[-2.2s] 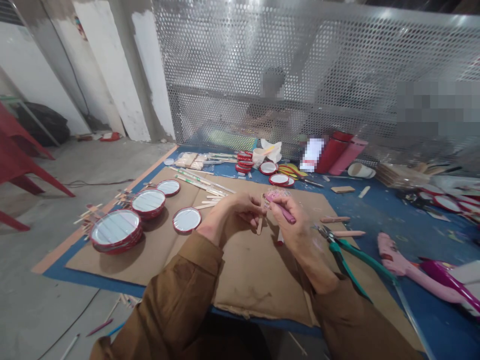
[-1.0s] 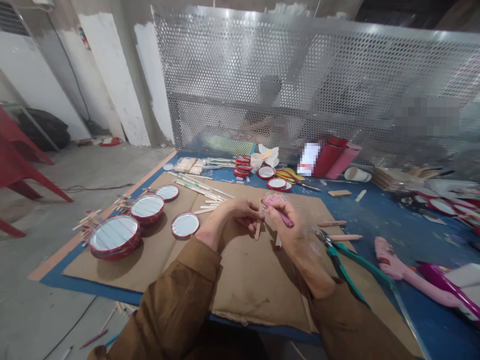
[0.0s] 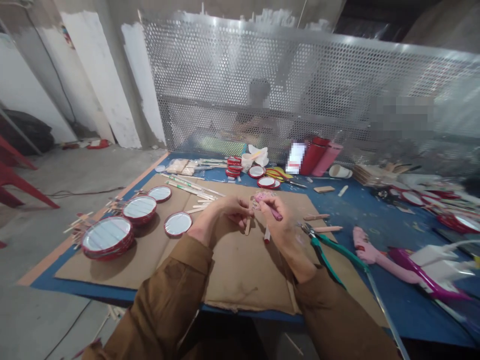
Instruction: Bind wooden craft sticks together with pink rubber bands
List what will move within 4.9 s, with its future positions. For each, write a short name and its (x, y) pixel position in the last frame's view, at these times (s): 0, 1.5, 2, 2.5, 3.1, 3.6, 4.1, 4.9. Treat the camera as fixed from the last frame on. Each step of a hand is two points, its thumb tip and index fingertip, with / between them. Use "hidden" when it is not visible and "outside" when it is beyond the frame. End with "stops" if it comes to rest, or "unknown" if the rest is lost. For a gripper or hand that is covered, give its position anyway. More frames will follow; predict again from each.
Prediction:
left hand: (262, 218)/(250, 218) (262, 218)/(251, 217) (261, 219)/(250, 218) (260, 219)/(251, 218) (259, 220)/(252, 220) (259, 225)/(249, 220) stops

